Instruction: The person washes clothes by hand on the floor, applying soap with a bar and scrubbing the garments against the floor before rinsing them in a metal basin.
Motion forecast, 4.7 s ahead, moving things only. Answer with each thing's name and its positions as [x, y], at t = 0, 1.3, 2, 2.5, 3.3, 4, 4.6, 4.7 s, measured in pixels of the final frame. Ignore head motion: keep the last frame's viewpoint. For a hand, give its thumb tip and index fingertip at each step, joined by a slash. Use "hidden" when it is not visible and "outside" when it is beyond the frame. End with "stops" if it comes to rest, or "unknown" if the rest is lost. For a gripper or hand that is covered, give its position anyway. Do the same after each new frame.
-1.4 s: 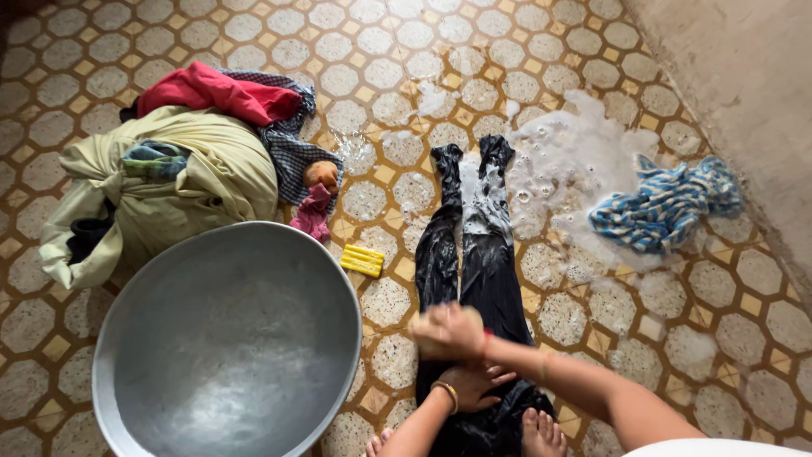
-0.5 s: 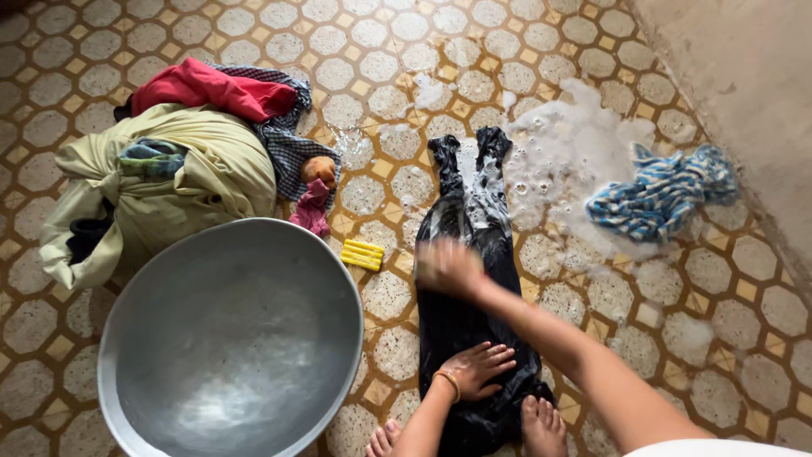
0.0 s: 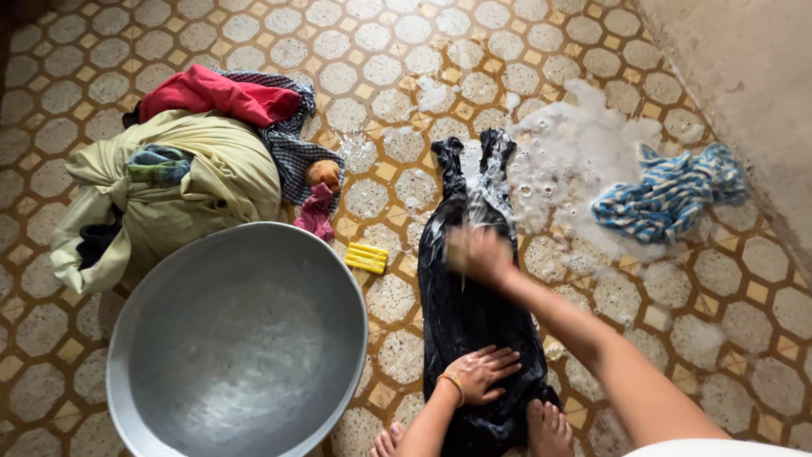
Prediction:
black pants: [475, 298] [484, 305] [483, 321] [485, 325] [486, 322] [487, 327] [486, 342] [486, 343]
beige scrub brush: [467, 250] [494, 218] [494, 276] [494, 234] [471, 247] [487, 204] [494, 258] [516, 219]
left hand: [501, 394]/[518, 365] [471, 280]/[463, 277] [510, 340]/[500, 333] [514, 367]/[499, 365] [516, 371]/[499, 358] [478, 360]/[495, 324] [509, 358]/[493, 348] [511, 361]/[496, 350]
right hand: [454, 254]/[456, 236] [473, 227]/[484, 199] [474, 284]/[479, 258] [474, 231]/[479, 217] [461, 251]/[454, 232] [466, 214]/[475, 187] [484, 262]/[473, 246] [499, 222]/[500, 195]

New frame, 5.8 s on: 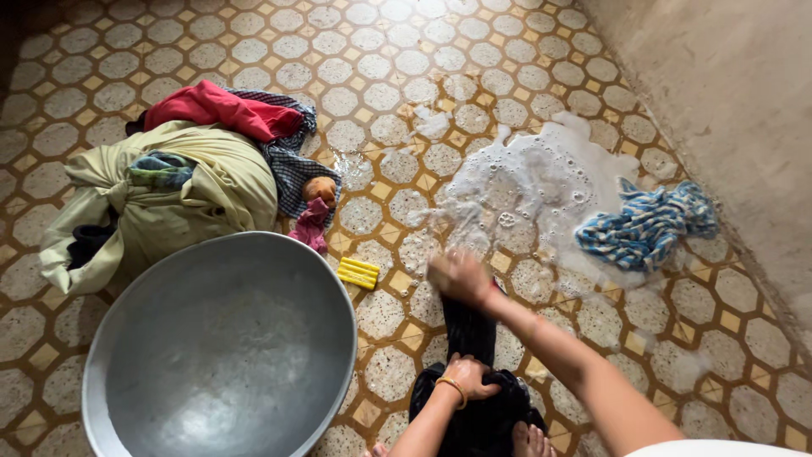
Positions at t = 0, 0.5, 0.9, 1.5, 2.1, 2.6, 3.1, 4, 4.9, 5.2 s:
black pants: [475, 374] [473, 366] [477, 356] [466, 380] [456, 370] [444, 344] [451, 379] [446, 365] [477, 333] [486, 352]
beige scrub brush: [449, 272] [459, 289] [518, 236] [547, 278] stops
left hand: [498, 391]/[484, 378] [498, 389]/[484, 377] [501, 380]/[486, 371] [464, 347]/[449, 334] [447, 303]/[445, 308] [453, 333]/[435, 327] [466, 396]/[459, 368] [412, 340]/[400, 339] [490, 324]/[483, 312] [483, 414]/[476, 381]
right hand: [438, 272]/[437, 269] [448, 299]/[443, 272] [492, 238]/[501, 211] [457, 308]/[459, 285] [446, 338]/[460, 314] [453, 373]/[464, 337] [452, 411]/[467, 374] [448, 356]/[455, 329] [491, 343]/[488, 282] [532, 397]/[522, 381]

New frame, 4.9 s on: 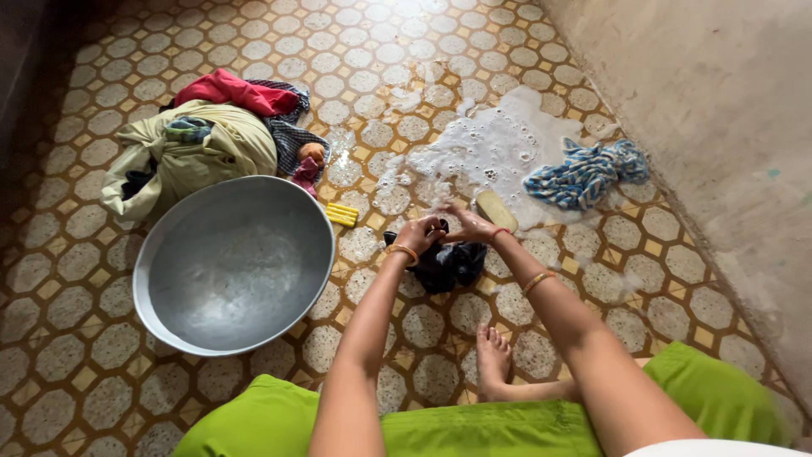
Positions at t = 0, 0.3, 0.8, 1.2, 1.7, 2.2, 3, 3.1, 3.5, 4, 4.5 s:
black pants: [444, 260] [449, 272] [446, 149] [425, 21] [413, 200] [413, 196] [413, 196] [413, 196] [413, 196] [412, 197] [421, 213]
beige scrub brush: [495, 211] [495, 211] [495, 211] [495, 211] [495, 211] [485, 201] [419, 218] [421, 223] [421, 224] [440, 220] [441, 253]
left hand: [440, 230]/[436, 223] [436, 300]/[434, 281] [387, 67]/[386, 93] outside [385, 269]/[384, 271] [245, 221]/[261, 219] [357, 186]/[362, 183] [307, 191]/[312, 186] [309, 186]/[330, 187] [420, 269]/[418, 250] [448, 297]/[460, 279]
right hand: [441, 242]/[440, 200] [465, 272]/[461, 266] [509, 61]/[510, 59] outside [463, 270]/[467, 267] [467, 214]/[478, 195] [410, 234]/[405, 201] [412, 235]/[406, 203] [406, 234]/[406, 206] [422, 224]/[426, 198] [426, 251]/[418, 233]

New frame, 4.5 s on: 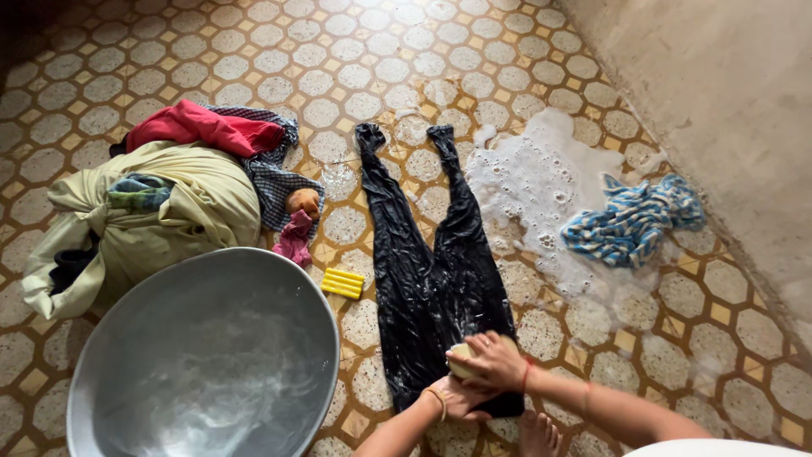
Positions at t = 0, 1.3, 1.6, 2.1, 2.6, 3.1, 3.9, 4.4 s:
black pants: [439, 286] [444, 305] [444, 292] [451, 288] [447, 320] [450, 321] [451, 318] [456, 330]
beige scrub brush: [477, 359] [425, 270] [396, 295] [488, 253] [460, 277] [457, 264] [435, 338] [455, 248]
left hand: [488, 413]/[498, 383] [503, 441]/[508, 393] [502, 430]/[504, 387] [468, 302]/[461, 285] [479, 363]/[468, 363] [486, 368]/[476, 372] [495, 392]/[485, 384] [472, 346]/[466, 321]
right hand: [459, 361]/[448, 339] [415, 281]/[413, 261] [390, 305]/[381, 287] [472, 261]/[483, 235] [449, 288]/[439, 270] [445, 275]/[439, 258] [425, 322]/[426, 310] [438, 253]/[450, 227]

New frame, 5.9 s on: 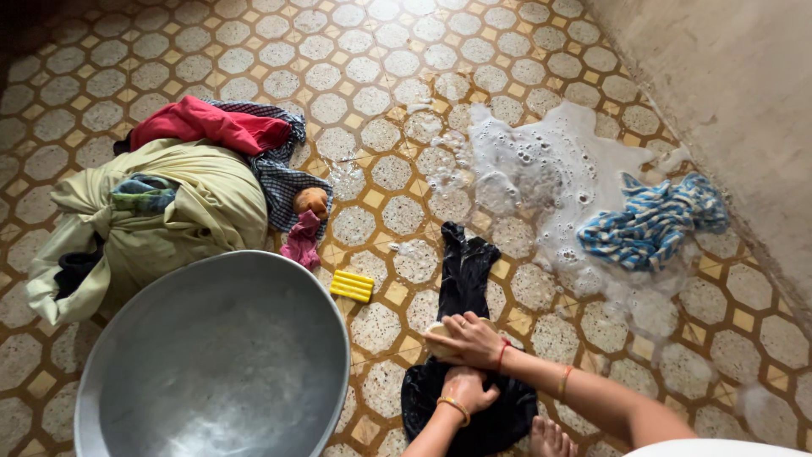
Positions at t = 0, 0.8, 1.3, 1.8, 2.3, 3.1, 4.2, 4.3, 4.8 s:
black pants: [467, 349] [469, 346] [469, 401] [477, 448] [459, 369] [468, 386] [507, 316] [508, 278] [471, 309]
beige scrub brush: [452, 338] [537, 235] stops
left hand: [495, 389]/[479, 386] [490, 383]/[484, 370] [479, 375]/[471, 360] [471, 393]/[463, 385] [455, 340]/[443, 323] [460, 350]/[454, 348] [447, 272]/[434, 276] [437, 220]/[426, 232] [440, 368]/[431, 361]
right hand: [436, 330]/[429, 305] [451, 265]/[455, 238] [481, 366]/[477, 341] [471, 399]/[472, 391] [457, 345]/[464, 332] [464, 349]/[471, 342] [563, 304]/[556, 275] [558, 289]/[548, 260] [452, 412]/[449, 391]

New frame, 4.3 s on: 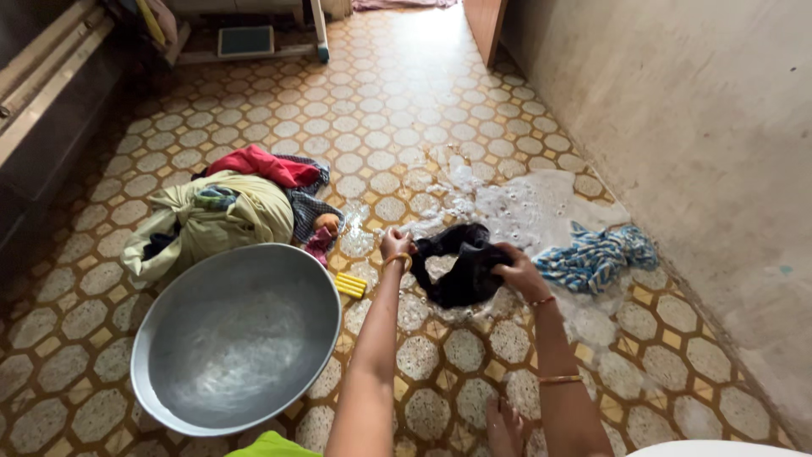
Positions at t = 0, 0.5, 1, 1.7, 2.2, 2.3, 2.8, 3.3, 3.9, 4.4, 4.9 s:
black pants: [459, 269] [437, 299] [431, 304] [437, 328] [432, 303] [433, 318] [428, 278] [428, 313] [413, 316] [413, 343] [411, 356]
left hand: [413, 229]/[405, 238] [411, 345]/[405, 341] [422, 369]/[422, 368] [428, 396]/[419, 384] [433, 284]/[419, 263] [433, 287]/[426, 275] [428, 281]/[425, 288] [426, 297]/[419, 302] [432, 290]/[429, 291] [432, 319]/[424, 319] [420, 366]/[417, 348]
right hand: [490, 272]/[484, 254] [417, 378]/[417, 367] [456, 320]/[455, 313] [435, 395]/[429, 381] [437, 281]/[440, 280] [435, 283]/[434, 285] [439, 281]/[440, 281] [436, 295]/[438, 300] [441, 289]/[441, 293] [430, 316]/[434, 317] [413, 369]/[423, 354]

